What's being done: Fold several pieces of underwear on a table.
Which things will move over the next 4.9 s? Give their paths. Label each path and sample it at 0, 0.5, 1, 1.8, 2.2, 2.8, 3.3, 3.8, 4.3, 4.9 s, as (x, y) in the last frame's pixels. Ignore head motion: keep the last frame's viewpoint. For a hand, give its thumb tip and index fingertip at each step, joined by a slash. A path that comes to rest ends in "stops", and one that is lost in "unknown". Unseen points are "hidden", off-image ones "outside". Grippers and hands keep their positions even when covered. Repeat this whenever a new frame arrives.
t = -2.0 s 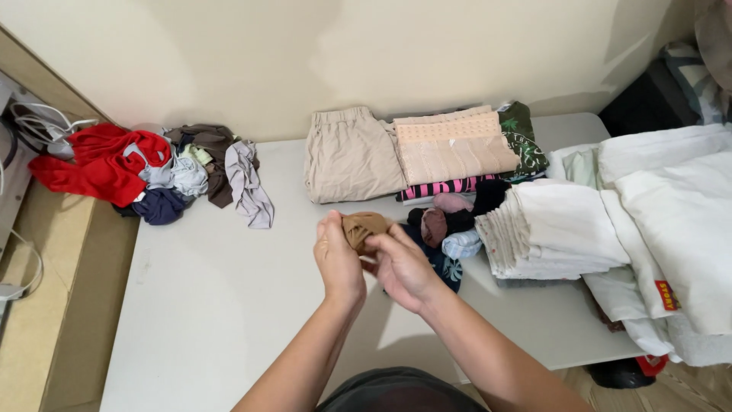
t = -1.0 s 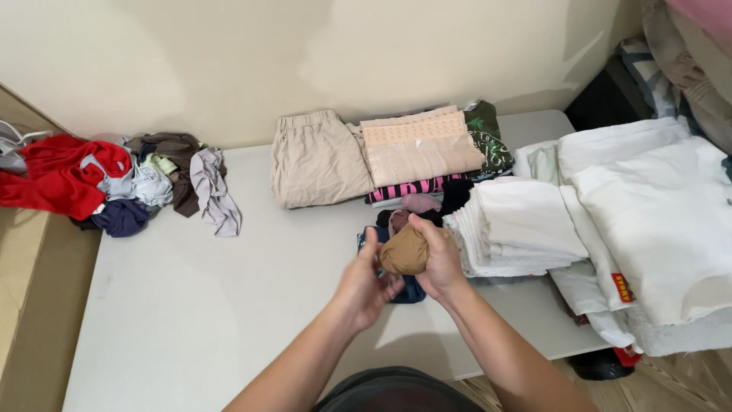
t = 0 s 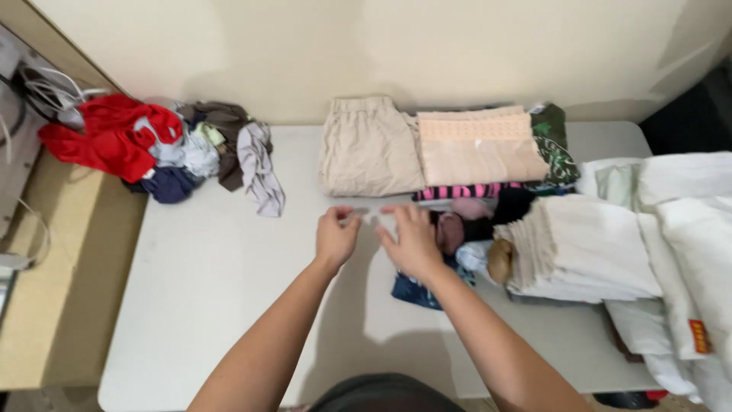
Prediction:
pale lavender underwear: (260, 167) (259, 177) (336, 254) (372, 261) (380, 262) (302, 254) (290, 231) (271, 284) (299, 272) (302, 275)
left hand: (358, 216)/(348, 211) (304, 244)/(304, 239) (256, 194)/(270, 183) (266, 213)/(259, 226) (368, 220)/(369, 212) (280, 216)/(262, 238) (204, 231)/(191, 217) (178, 296)/(164, 296) (228, 273)/(220, 270) (275, 263)/(272, 247)
right hand: (378, 231)/(384, 212) (322, 258)/(324, 242) (339, 237)/(338, 234) (447, 189)/(442, 202) (381, 198)/(371, 219) (359, 182)/(372, 217) (401, 219)/(411, 206) (418, 264)/(421, 257) (387, 249)/(387, 240) (344, 253)/(336, 235)

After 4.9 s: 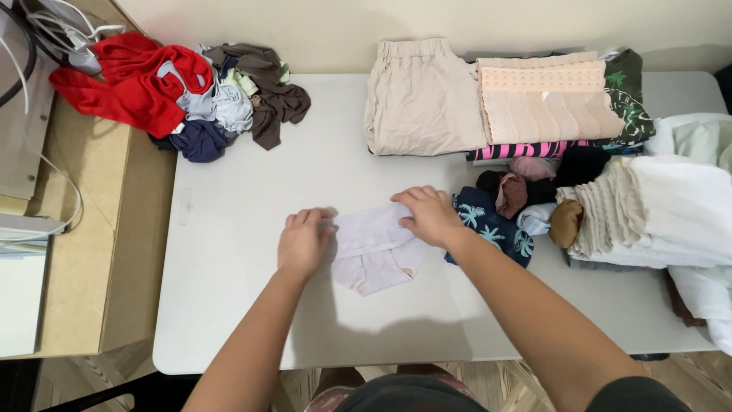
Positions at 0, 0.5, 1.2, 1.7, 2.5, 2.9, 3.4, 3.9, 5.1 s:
pale lavender underwear: (372, 246) (372, 262) (379, 267) (375, 262) (376, 261) (367, 266) (390, 263) (407, 262) (383, 246)
left hand: (332, 232)/(327, 215) (333, 261)/(333, 255) (346, 272)/(349, 265) (350, 256)/(354, 251) (354, 267)/(358, 262) (346, 278)/(346, 258) (391, 275)/(384, 256) (383, 275)/(387, 260) (377, 240)/(383, 228)
right hand: (404, 221)/(395, 202) (413, 243)/(407, 242) (409, 261)/(406, 257) (400, 259)/(396, 252) (398, 264)/(392, 261) (393, 276)/(389, 270) (393, 271)/(390, 259) (428, 267)/(428, 254) (389, 253)/(389, 250)

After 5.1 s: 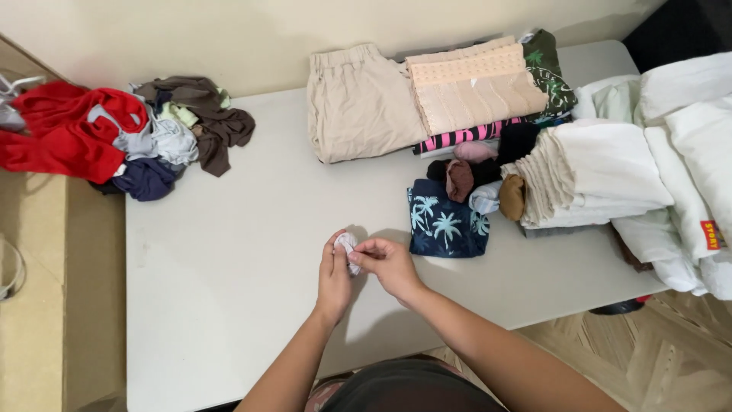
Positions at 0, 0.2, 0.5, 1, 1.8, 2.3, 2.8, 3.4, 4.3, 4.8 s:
pale lavender underwear: (348, 250) (346, 238) (347, 229) (346, 220) (375, 214) (387, 206) (389, 220) (379, 222) (347, 247) (327, 247)
left hand: (340, 244)/(346, 232) (339, 233)/(350, 224) (329, 218)/(364, 213) (328, 206)/(349, 197) (394, 238)/(375, 213) (393, 225)/(376, 202) (355, 199)/(377, 212) (370, 221)/(372, 214) (300, 272)/(303, 270) (285, 280)/(277, 262)
right hand: (354, 255)/(354, 252) (355, 249)/(354, 236) (347, 247)/(349, 212) (363, 227)/(364, 198) (392, 202)/(382, 197) (407, 182)/(387, 190) (407, 185)/(396, 211) (393, 204)/(387, 214) (400, 235)/(400, 227) (381, 249)/(371, 234)

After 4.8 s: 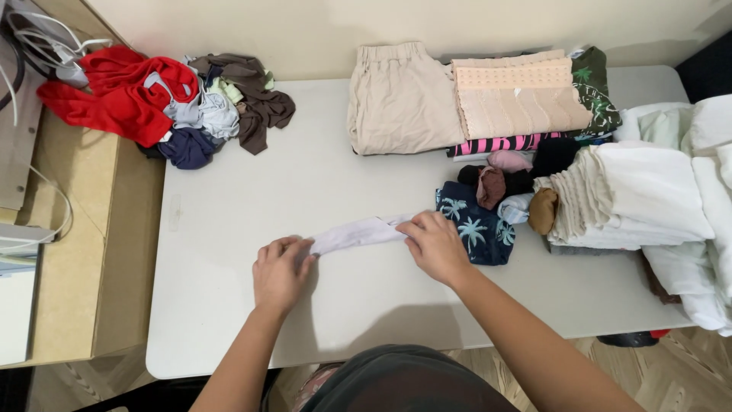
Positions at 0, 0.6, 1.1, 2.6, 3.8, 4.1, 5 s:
pale lavender underwear: (357, 235) (362, 248) (356, 223) (354, 247) (345, 225) (366, 240) (366, 229)
left hand: (313, 260)/(307, 243) (315, 266)/(304, 243) (303, 240)/(293, 238) (325, 245)/(317, 235) (368, 254)/(365, 218) (354, 250)/(361, 230) (367, 225)/(364, 225)
right hand: (409, 244)/(402, 227) (421, 238)/(412, 220) (424, 214)/(426, 210) (382, 266)/(357, 245) (366, 239)/(358, 232) (368, 254)/(374, 250) (411, 223)/(411, 203)

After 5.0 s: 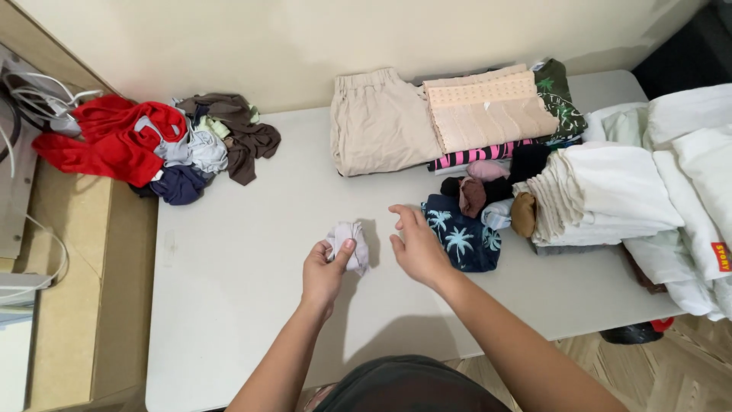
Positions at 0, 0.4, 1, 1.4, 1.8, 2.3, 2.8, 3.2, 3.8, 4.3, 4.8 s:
pale lavender underwear: (350, 246) (377, 239) (394, 230) (394, 231) (429, 219) (457, 233) (481, 223) (503, 220) (493, 220) (480, 221) (493, 188)
left hand: (351, 242)/(348, 243) (372, 233)/(376, 233) (409, 248)/(398, 233) (413, 249)/(359, 222) (433, 238)/(430, 247) (435, 223)/(453, 219) (462, 217)/(466, 227) (486, 212)/(488, 228) (468, 192)/(487, 200) (458, 198)/(474, 203) (477, 188)/(459, 181)
right hand: (392, 236)/(391, 217) (384, 247)/(372, 224) (408, 221)/(394, 221) (419, 203)/(399, 216) (437, 215)/(436, 236) (470, 210)/(457, 220) (495, 211)/(477, 207) (522, 192)/(511, 198) (511, 200)/(492, 204) (497, 204)/(483, 207) (495, 191)/(506, 175)

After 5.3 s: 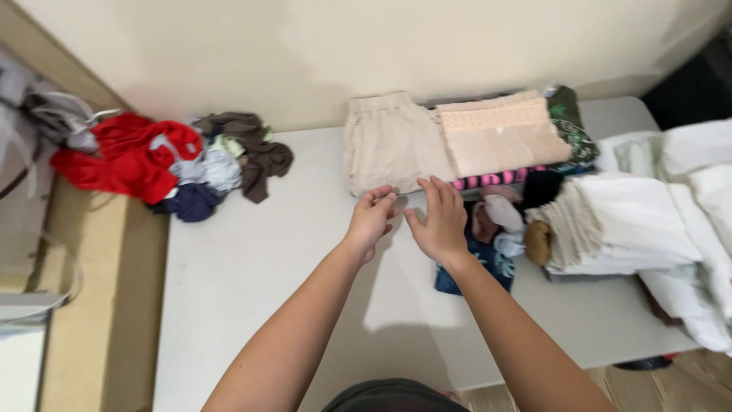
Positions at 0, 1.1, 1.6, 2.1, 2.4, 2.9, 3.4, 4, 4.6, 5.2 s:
red underwear: (119, 174) (124, 162) (209, 207) (303, 282) (315, 283) (308, 287) (306, 231) (305, 272) (372, 225) (348, 229)
left hand: (394, 195)/(391, 189) (161, 169)/(142, 169) (241, 221)/(244, 208) (280, 297)/(272, 284) (266, 302)/(260, 302) (310, 271)/(312, 245) (219, 198)/(222, 202) (290, 215)/(301, 211) (335, 248)/(325, 235) (251, 248)/(246, 246)
right hand: (406, 212)/(421, 180) (226, 219)/(230, 192) (289, 218)/(290, 207) (322, 275)/(325, 255) (361, 272)/(368, 271) (357, 276)/(339, 265) (391, 232)/(389, 221) (320, 256)/(327, 207) (383, 166)/(373, 163) (444, 205)/(452, 208)

